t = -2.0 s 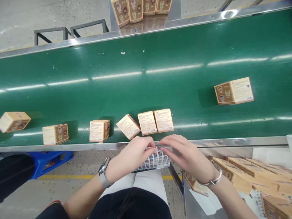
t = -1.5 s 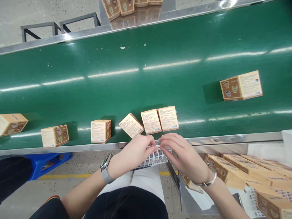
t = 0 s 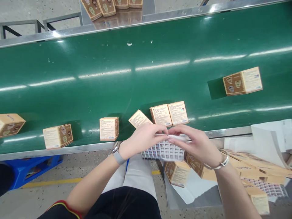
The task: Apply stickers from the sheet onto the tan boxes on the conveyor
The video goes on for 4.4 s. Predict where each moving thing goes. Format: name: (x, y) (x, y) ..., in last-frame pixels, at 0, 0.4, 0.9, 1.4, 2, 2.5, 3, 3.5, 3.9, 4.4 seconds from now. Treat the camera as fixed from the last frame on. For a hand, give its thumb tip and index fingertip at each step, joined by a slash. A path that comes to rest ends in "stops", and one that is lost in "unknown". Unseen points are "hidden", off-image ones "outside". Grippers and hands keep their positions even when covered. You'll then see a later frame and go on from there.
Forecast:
sticker sheet: (163, 150) (152, 149) (152, 150) (152, 149) (152, 149) (125, 181) (100, 172) (108, 169) (133, 157) (139, 154)
tan box: (139, 119) (139, 119) (139, 119) (139, 119) (139, 119) (144, 120) (150, 126) stops
left hand: (168, 137)/(166, 139) (153, 141)/(149, 145) (152, 141)/(149, 145) (154, 142)/(151, 144) (156, 142)/(154, 143) (127, 165)/(125, 168) (106, 155)/(104, 159) (117, 146)/(115, 152) (137, 149)/(134, 152) (148, 145)/(145, 148)
right hand: (172, 134)/(171, 133) (165, 142)/(162, 142) (175, 120)/(177, 122) (170, 112)/(173, 114) (174, 110)/(179, 111) (148, 129)/(154, 110) (109, 153)/(107, 154) (121, 152)/(116, 153) (164, 122)/(164, 124) (170, 121)/(170, 121)

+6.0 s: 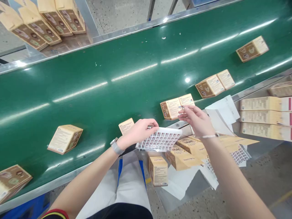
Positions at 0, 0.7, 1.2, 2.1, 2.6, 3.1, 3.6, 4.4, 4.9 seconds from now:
sticker sheet: (160, 139) (172, 131) (179, 129) (155, 157) (167, 147) (166, 140) (174, 140) (117, 152) (138, 141)
left hand: (157, 128)/(158, 132) (176, 118)/(177, 124) (183, 117)/(185, 123) (158, 140)/(156, 146) (170, 137)/(167, 139) (175, 131)/(171, 134) (173, 132)/(170, 135) (117, 137)/(120, 143) (134, 126)/(133, 134)
right hand: (182, 107)/(183, 111) (186, 99)/(188, 102) unknown

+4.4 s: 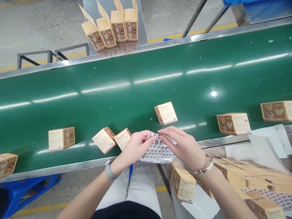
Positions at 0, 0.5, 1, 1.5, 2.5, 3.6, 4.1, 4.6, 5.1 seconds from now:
sticker sheet: (156, 151) (173, 146) (177, 143) (184, 142) (175, 180) (179, 173) (174, 162) (185, 181) (195, 154)
left hand: (159, 137)/(157, 143) (170, 130)/(167, 138) (182, 130)/(176, 135) (192, 129)/(186, 133) (167, 147)/(163, 158) (185, 153)/(178, 160) (170, 150)/(166, 159) (182, 148)/(172, 155) (192, 145)/(189, 151)
right hand: (162, 136)/(157, 137) (184, 115)/(185, 117) (186, 106)/(188, 108) (194, 99)/(199, 102) (183, 143)/(181, 144) (198, 119)/(202, 118) (177, 148)/(174, 146) (178, 144)/(174, 145) (202, 120)/(201, 123)

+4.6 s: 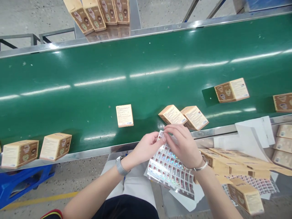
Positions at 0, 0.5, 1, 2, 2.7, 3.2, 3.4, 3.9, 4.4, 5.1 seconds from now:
sticker sheet: (170, 168) (182, 144) (181, 142) (164, 154) (135, 156) (152, 150) (160, 148) (170, 125) (175, 125) (184, 127)
left hand: (169, 137)/(160, 144) (180, 135)/(177, 141) (187, 131)/(181, 134) (158, 132)/(158, 138) (152, 147)/(147, 145) (167, 137)/(163, 141) (171, 127)/(170, 131) (185, 123)/(182, 125) (191, 120)/(188, 123) (210, 128)/(203, 131)
right hand: (166, 133)/(162, 135) (191, 111)/(190, 115) (190, 108)/(195, 112) (211, 96)/(206, 101) (147, 147)/(150, 144) (179, 137)/(173, 136) (186, 131)/(179, 131) (202, 94)/(200, 100) (202, 98)/(202, 100) (224, 93)/(220, 95)

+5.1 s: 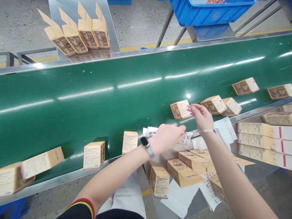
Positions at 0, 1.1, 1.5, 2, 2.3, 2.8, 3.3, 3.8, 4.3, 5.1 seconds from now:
sticker sheet: (165, 136) (124, 184) (127, 167) (139, 159) (143, 157) (152, 156) (136, 180) (137, 172) (141, 151) (146, 146)
left hand: (185, 135)/(180, 138) (135, 164)/(133, 173) (138, 149)/(136, 158) (149, 146)/(152, 148) (153, 144)/(157, 146) (162, 147)/(166, 149) (144, 162)/(142, 164) (141, 150)/(142, 155) (152, 149)/(156, 153) (164, 148)/(170, 148)
right hand: (191, 104)/(189, 105) (143, 169)/(135, 166) (168, 141)/(167, 142) (169, 130)/(168, 132) (172, 128)/(171, 129) (186, 125)/(189, 123) (151, 161)/(147, 163) (157, 155)/(155, 155) (172, 129)/(170, 130) (189, 122)/(189, 121)

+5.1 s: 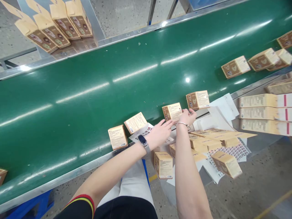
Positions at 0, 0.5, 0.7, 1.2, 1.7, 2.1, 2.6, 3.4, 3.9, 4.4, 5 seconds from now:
sticker sheet: (147, 135) (125, 186) (129, 176) (134, 160) (141, 160) (141, 156) (149, 138) (162, 131) (167, 126) (164, 155) (144, 165)
tan box: (136, 122) (144, 119) (182, 97) stops
tan box: (118, 137) (118, 137) (118, 137) (118, 137) (118, 137) (118, 137) (118, 137) (118, 137) (118, 137) (118, 137) (168, 102)
white backing paper: (224, 108) (224, 108) (224, 108) (224, 108) (224, 108) (224, 108) (224, 108) (224, 108) (224, 108) (238, 118) (240, 123)
left hand: (165, 134)/(171, 134) (129, 166)/(130, 175) (131, 155)/(133, 161) (134, 151)/(133, 158) (140, 142)/(138, 151) (144, 136)/(142, 145) (154, 126)/(151, 132) (170, 118)/(168, 123) (175, 115)/(175, 121) (167, 137)/(155, 141) (141, 149)/(139, 155)
right hand: (188, 104)/(188, 104) (143, 130)/(145, 111) (148, 130)/(146, 110) (143, 146)/(139, 147) (150, 142)/(146, 142) (154, 135)/(149, 138) (180, 106)/(178, 110) (180, 101)/(181, 101) (194, 94)/(197, 95) (211, 103)/(215, 101) (162, 113)/(171, 99)

